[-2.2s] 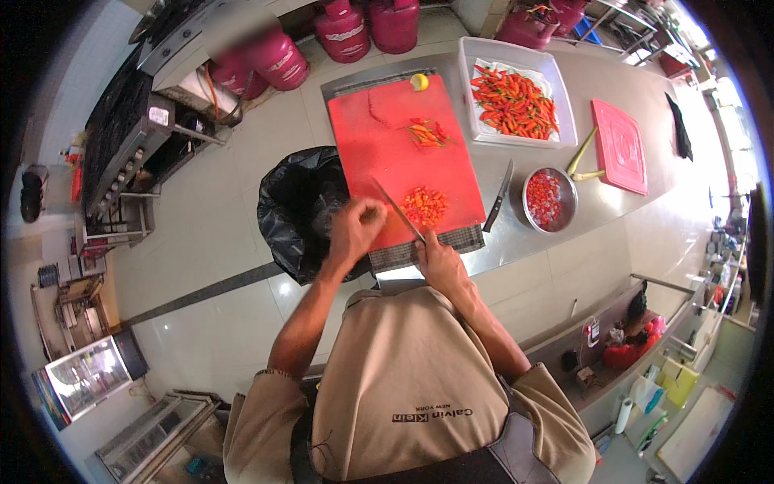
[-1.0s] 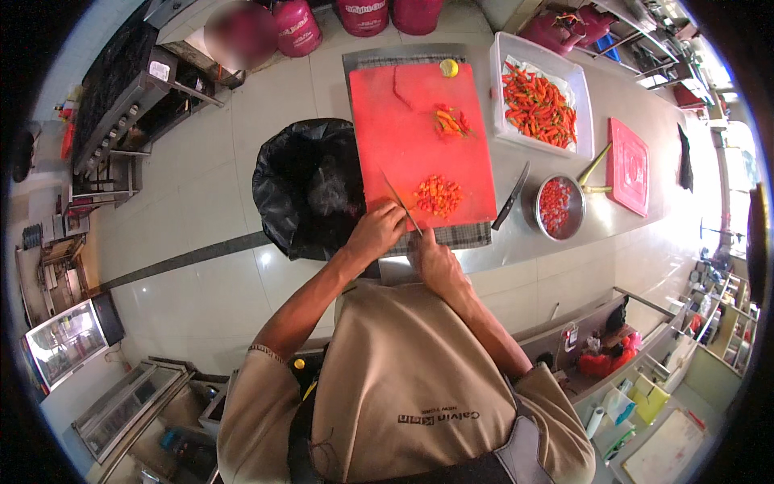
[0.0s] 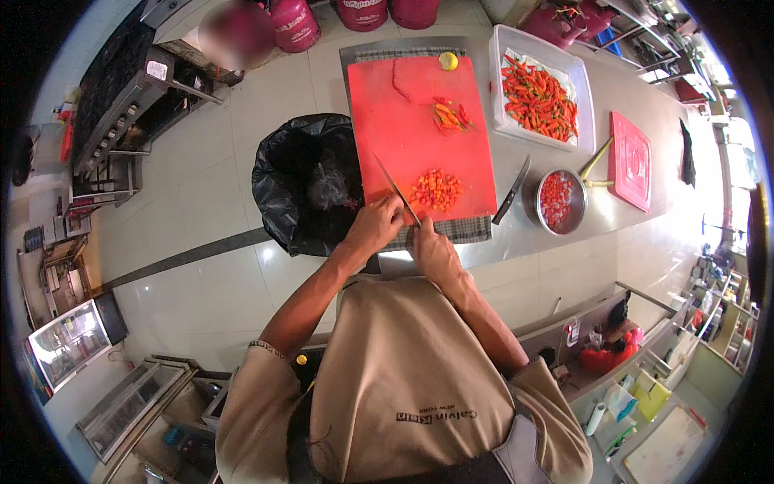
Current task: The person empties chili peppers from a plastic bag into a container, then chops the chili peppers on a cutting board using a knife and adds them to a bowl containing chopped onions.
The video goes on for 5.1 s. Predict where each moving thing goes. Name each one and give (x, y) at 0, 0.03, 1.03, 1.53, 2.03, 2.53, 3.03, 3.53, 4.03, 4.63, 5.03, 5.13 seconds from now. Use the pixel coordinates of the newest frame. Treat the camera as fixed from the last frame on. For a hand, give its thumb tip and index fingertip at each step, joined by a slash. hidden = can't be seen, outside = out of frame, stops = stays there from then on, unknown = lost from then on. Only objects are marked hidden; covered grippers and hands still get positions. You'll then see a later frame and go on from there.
orange chili pepper: hidden hidden hidden hidden hidden hidden hidden hidden (445, 115) (402, 193) (406, 199) (409, 200)
left hand: (401, 215)/(395, 208) (400, 215)/(395, 208) (432, 134)/(437, 127) (398, 202)/(396, 195) (404, 218)/(405, 209) (399, 218)/(399, 209) (401, 216)/(398, 212) (395, 216)/(391, 208) (436, 137)/(443, 127) (395, 196)/(395, 190) (403, 217)/(405, 207) (404, 217)/(406, 206)
right hand: (419, 236)/(426, 228) (420, 236)/(427, 228) (422, 227)/(431, 217) (430, 225)/(438, 221) (429, 234)/(432, 221) (430, 234)/(435, 218) (421, 235)/(427, 228) (416, 230)/(425, 224) (421, 223)/(431, 217) (429, 224)/(437, 221) stops

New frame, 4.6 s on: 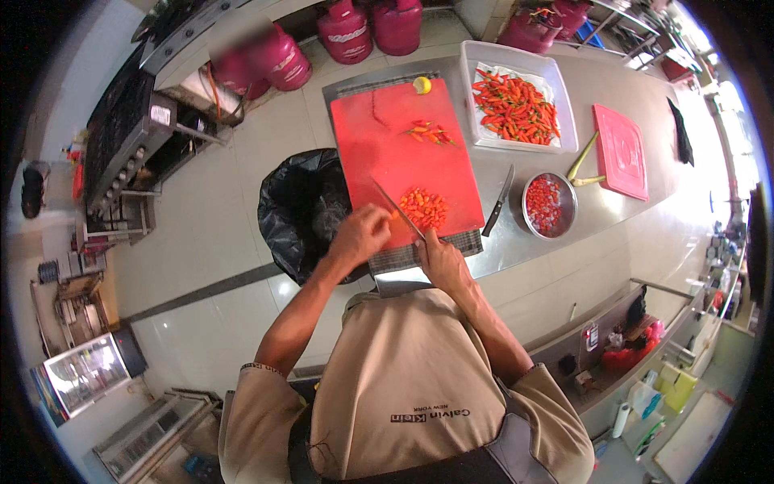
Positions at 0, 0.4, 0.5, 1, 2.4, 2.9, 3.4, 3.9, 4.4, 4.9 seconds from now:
kitchen knife: (400, 211) (401, 223) (392, 216) (398, 226) (388, 220) (403, 221) (394, 225) (399, 216) (399, 218) (392, 216)
orange chili pepper: hidden hidden hidden hidden hidden hidden (411, 127) (388, 229) (399, 223) (400, 225)
left hand: (385, 221)/(385, 214) (396, 239)/(396, 230) (397, 239)/(398, 229) (394, 241)/(392, 236) (391, 238)/(383, 236) (378, 177)/(379, 165) (402, 136)/(405, 129) (385, 240)/(384, 232) (395, 239)/(395, 232) (398, 234)/(390, 229)
right hand: (421, 244)/(430, 240) (420, 254)/(426, 247) (420, 249)/(426, 243) (422, 260)/(426, 251) (409, 256)/(416, 248) (418, 244)/(428, 237) (416, 251)/(426, 247) (420, 247)/(429, 240) (424, 252)/(428, 243) (417, 254)/(422, 246)

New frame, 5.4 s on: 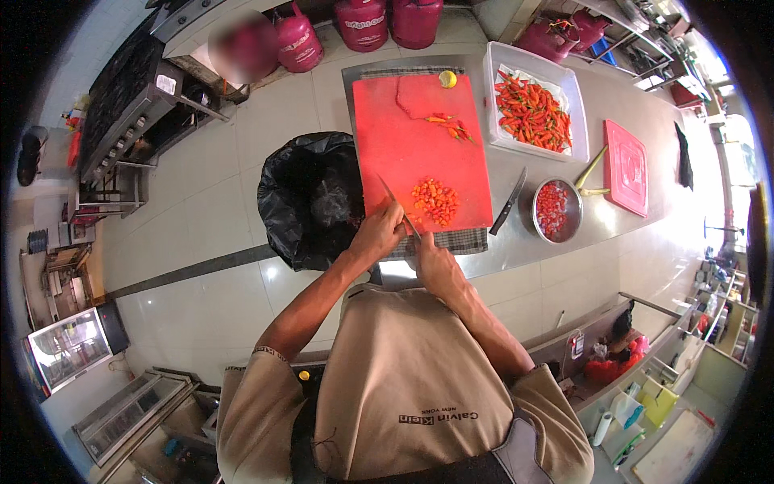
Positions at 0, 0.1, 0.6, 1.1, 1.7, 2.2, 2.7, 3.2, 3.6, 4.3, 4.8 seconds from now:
orange chili pepper: (437, 120) (437, 120) (437, 120) (426, 122) (404, 216) (409, 212) (406, 213) (406, 213) hidden hidden hidden
orange chili pepper: hidden hidden hidden hidden hidden hidden hidden hidden hidden (450, 121) (378, 221)
left hand: (406, 224)/(398, 215) (405, 226)/(398, 216) (355, 182)/(353, 171) (415, 126)/(415, 119) (401, 230)/(399, 224) (401, 230)/(402, 219) (395, 230)/(395, 221) (395, 228)/(395, 222) (377, 225)/(371, 217) (446, 127)/(452, 121) (385, 218)/(380, 213)
right hand: (416, 249)/(427, 242) (413, 248)/(423, 241) (429, 228)/(440, 224) (426, 244)/(434, 234) (427, 242)/(435, 235) (425, 248)/(429, 240) (422, 245)/(429, 234) (418, 249)/(426, 240) (421, 234)/(431, 232) (421, 250)/(429, 235) (430, 232)/(439, 230)

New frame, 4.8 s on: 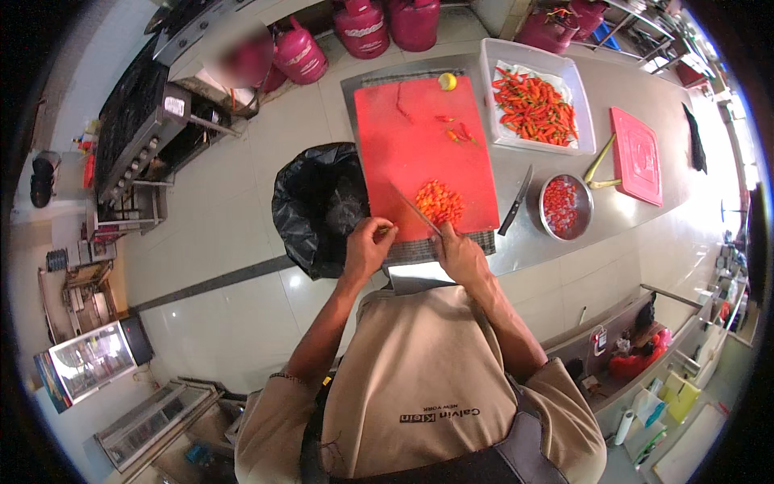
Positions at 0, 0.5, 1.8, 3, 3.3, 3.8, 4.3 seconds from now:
kitchen knife: (418, 212) (415, 213) (406, 216) (424, 212) (411, 229) (422, 208) (420, 218)
orange chili pepper: (386, 229) (411, 219) (415, 222) hidden hidden hidden hidden
orange chili pepper: (453, 136) (453, 136) (453, 136) (453, 136) (435, 164) (402, 216) (417, 220)
left hand: (393, 226)/(387, 221) (406, 234)/(406, 226) (406, 238)/(404, 233) (405, 168)/(406, 157) (450, 140)/(453, 132) (403, 218)/(397, 213) (414, 235)/(413, 227)
right hand: (438, 236)/(447, 234) (437, 246)/(443, 239) (435, 250)/(439, 242) (439, 234)/(449, 230) (432, 253)/(440, 241) (447, 234)/(455, 229) (439, 249)/(446, 239)

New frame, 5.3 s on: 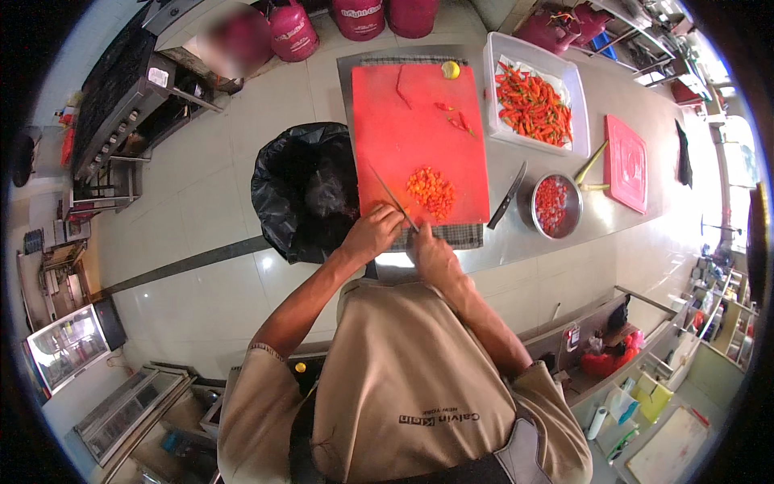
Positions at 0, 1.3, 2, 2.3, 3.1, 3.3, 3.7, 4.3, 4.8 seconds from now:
kitchen knife: (395, 200) (404, 201) (409, 195) (402, 200) (395, 203) (392, 197) (391, 199) (386, 200) (412, 188)
red chili pepper: (456, 125) (456, 125) (414, 187) (399, 211) (404, 213) (404, 210) (403, 207) (401, 207) hidden
left hand: (400, 227)/(399, 219) (382, 153)/(385, 137) (396, 196)/(395, 185) (394, 226)/(393, 218) (397, 223)/(392, 217) (396, 224)/(394, 216) (394, 223)/(394, 215) (392, 222)/(387, 215) (332, 183)/(329, 174)
right hand: (419, 236)/(427, 230) (425, 224)/(432, 218) (432, 224)/(439, 220) (421, 231)/(430, 224) (418, 238)/(424, 226) (413, 237)/(419, 227) (415, 236)/(422, 228) (411, 239)/(418, 233) (432, 221)/(440, 214)

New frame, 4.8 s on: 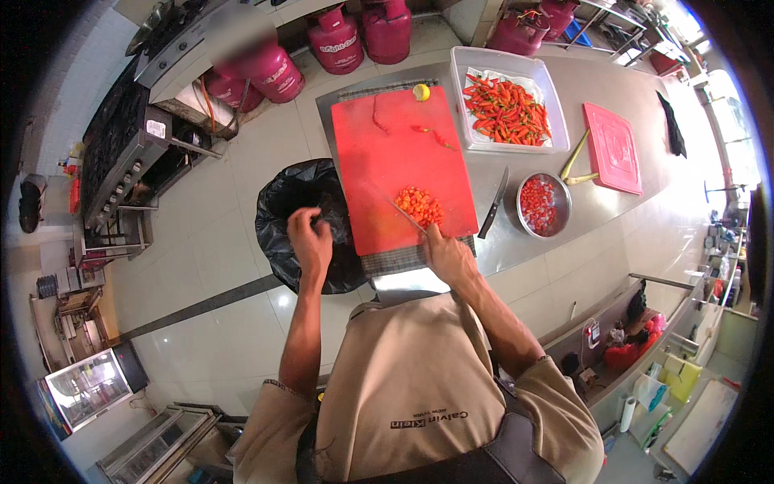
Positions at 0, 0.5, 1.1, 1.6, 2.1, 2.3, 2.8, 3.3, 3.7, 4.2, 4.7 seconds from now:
kitchen knife: (403, 213) (402, 232) (396, 219) (397, 231) (394, 232) (393, 225) (389, 225) (389, 227) (387, 228) (399, 229) (404, 225)
red chili pepper: (420, 128) (416, 126) (385, 240) (396, 235) (397, 235) (396, 235) (402, 235) (400, 233) (400, 232) hidden hidden
red-orange chili pepper: (440, 139) (440, 139) (440, 139) (440, 139) (440, 139) (440, 139) (440, 139) (440, 139) (440, 139) (440, 139) (404, 131)
left hand: (328, 217)/(324, 209) (414, 130)/(415, 119) (387, 251)/(383, 245) (396, 246)/(395, 238) (394, 248)/(393, 240) (392, 251)/(389, 245) (396, 248)/(392, 243) (393, 245)/(388, 242) (391, 248)/(387, 242) (379, 176)/(379, 164) (413, 140)/(406, 132)
right hand: (425, 242)/(433, 235) (434, 252)/(437, 246) (421, 249)/(430, 246) (424, 262)/(430, 256) (419, 267)/(422, 257) (421, 258)/(425, 250) (418, 256)/(420, 249) (414, 262)/(418, 249) (411, 263)/(416, 253) (420, 251)/(429, 245) (432, 247)/(435, 242)

